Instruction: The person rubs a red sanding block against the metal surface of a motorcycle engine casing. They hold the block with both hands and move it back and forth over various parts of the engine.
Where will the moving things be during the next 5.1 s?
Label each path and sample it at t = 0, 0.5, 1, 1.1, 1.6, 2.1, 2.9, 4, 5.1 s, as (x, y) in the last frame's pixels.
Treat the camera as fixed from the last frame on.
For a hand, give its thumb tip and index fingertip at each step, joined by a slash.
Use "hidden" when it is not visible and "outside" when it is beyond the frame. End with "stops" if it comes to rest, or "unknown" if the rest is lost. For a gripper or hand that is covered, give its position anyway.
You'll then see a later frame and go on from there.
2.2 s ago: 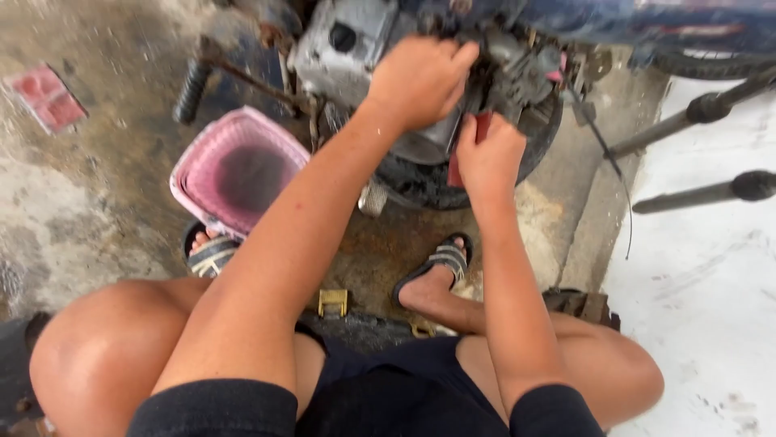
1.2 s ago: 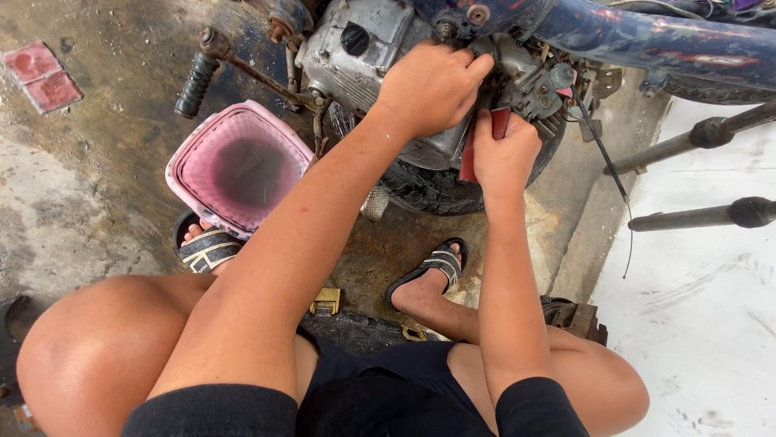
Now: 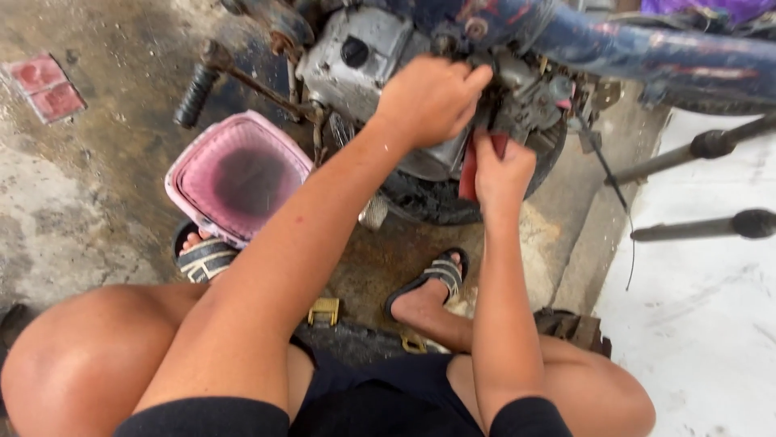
folded red sandpaper block: (480, 164) (463, 195) (492, 181) (495, 174) (481, 161) (479, 156) (478, 155) (499, 172) (494, 153)
right hand: (482, 129)/(491, 166) (463, 166)/(479, 198) (490, 150)/(491, 177) (494, 145)/(493, 163) (486, 165)/(476, 141) (490, 161)/(479, 136) (488, 162)/(480, 136) (492, 168)/(491, 153) (476, 141)/(487, 151)

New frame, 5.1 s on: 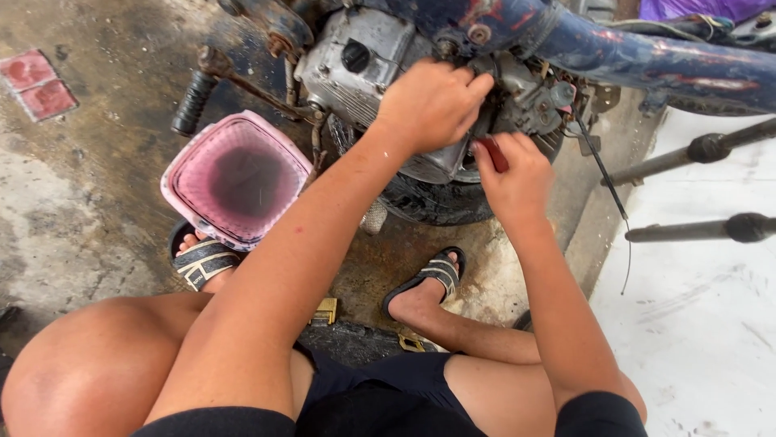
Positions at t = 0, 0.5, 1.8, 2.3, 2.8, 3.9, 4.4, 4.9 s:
right hand: (476, 143)/(487, 153) (479, 143)/(494, 160) (479, 142)/(500, 169) (478, 140)/(499, 173) (475, 141)/(492, 171) (480, 145)/(483, 153) (483, 149)/(493, 164) (482, 149)/(502, 168)

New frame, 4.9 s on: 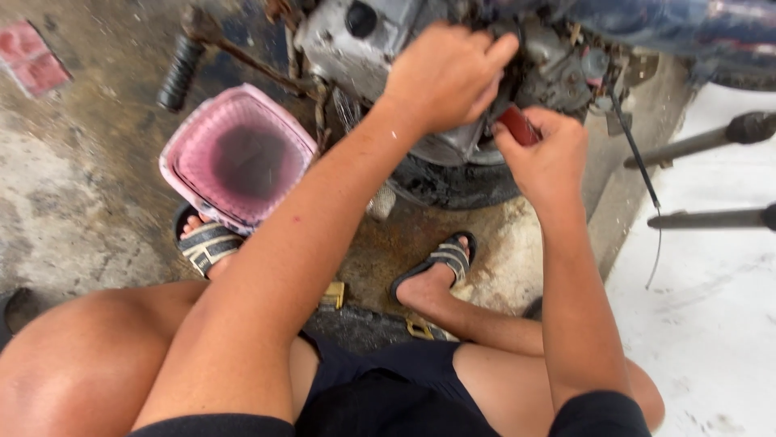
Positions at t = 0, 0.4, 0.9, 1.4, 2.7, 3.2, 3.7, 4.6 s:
folded red sandpaper block: (519, 125) (513, 120) (522, 128) (513, 125) (515, 126) (506, 167) (487, 182) (524, 159)
right hand: (500, 129)/(521, 150) (498, 124)/(518, 146) (499, 124)/(513, 149) (500, 123)/(515, 148) (498, 120)/(517, 153) (481, 171)/(504, 112) (474, 183)/(494, 130) (506, 148)/(513, 139)

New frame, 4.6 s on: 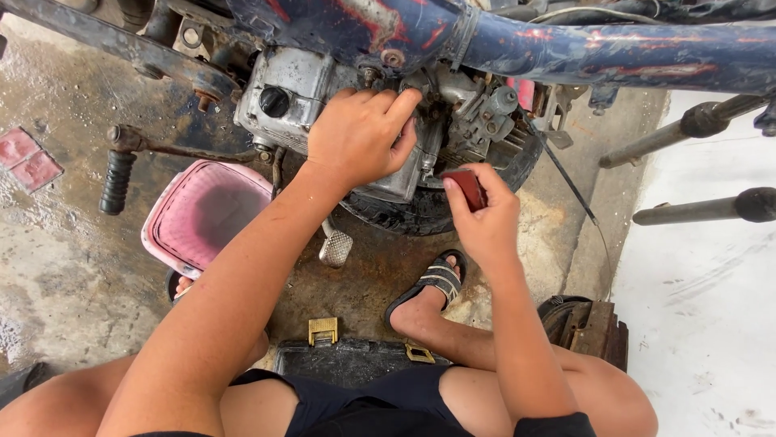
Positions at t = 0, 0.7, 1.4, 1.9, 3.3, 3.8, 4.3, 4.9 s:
folded red sandpaper block: (466, 191) (455, 180) (434, 200) (422, 198) (419, 186) (422, 190) (419, 194) (413, 189)
right hand: (446, 183)/(452, 173) (434, 168)/(436, 166) (421, 189)/(425, 208) (412, 190)/(420, 173) (414, 190)/(418, 158) (423, 194)/(416, 161) (419, 197)/(417, 168) (415, 194)/(416, 166)

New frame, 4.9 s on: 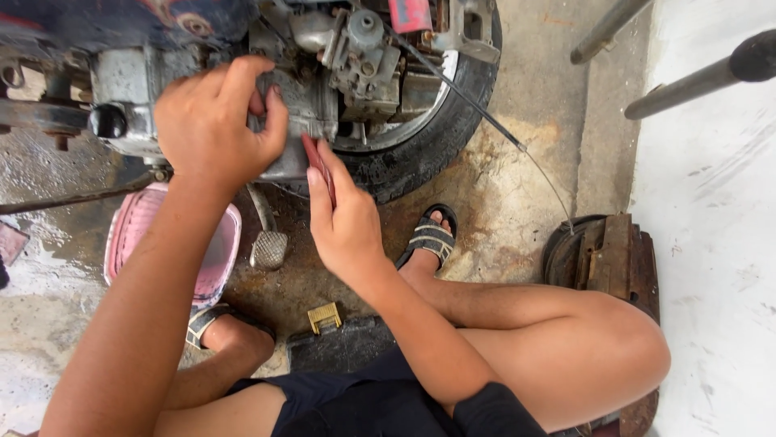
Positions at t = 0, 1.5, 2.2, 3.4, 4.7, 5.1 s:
folded red sandpaper block: (319, 169) (326, 156) (330, 164) (327, 157) (370, 199) (368, 231)
left hand: (269, 81)/(271, 73) (270, 85)/(270, 79) (272, 90)/(268, 81) (272, 86)/(269, 80) (295, 98)/(278, 77) (355, 215)/(359, 205)
right hand: (315, 175)/(321, 140) (323, 162)/(319, 129) (329, 162)/(329, 188) (329, 165)/(326, 145) (364, 195)/(369, 175) (367, 227)/(366, 210)

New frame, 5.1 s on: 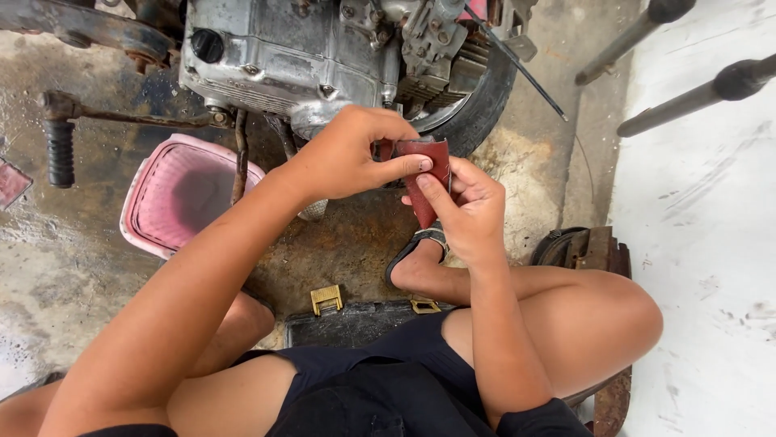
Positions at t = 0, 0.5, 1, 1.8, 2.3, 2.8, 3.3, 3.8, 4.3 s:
folded red sandpaper block: (426, 178) (367, 220) (217, 187) (176, 75) (366, 76) (363, 95) (361, 104) (356, 102) (353, 100)
left hand: (422, 157)/(423, 151) (358, 199)/(368, 191) (207, 170)/(194, 154) (181, 97)/(161, 93) (289, 78)/(291, 37) (300, 76)/(295, 24) (294, 78)/(290, 29) stops
right hand: (421, 177)/(421, 163) (353, 220)/(365, 240) (230, 209)/(226, 200) (210, 92)/(179, 72) (349, 90)/(375, 72) (365, 91)/(340, 99) (371, 110)/(336, 99) (360, 111)/(330, 100) (354, 103)/(330, 97)

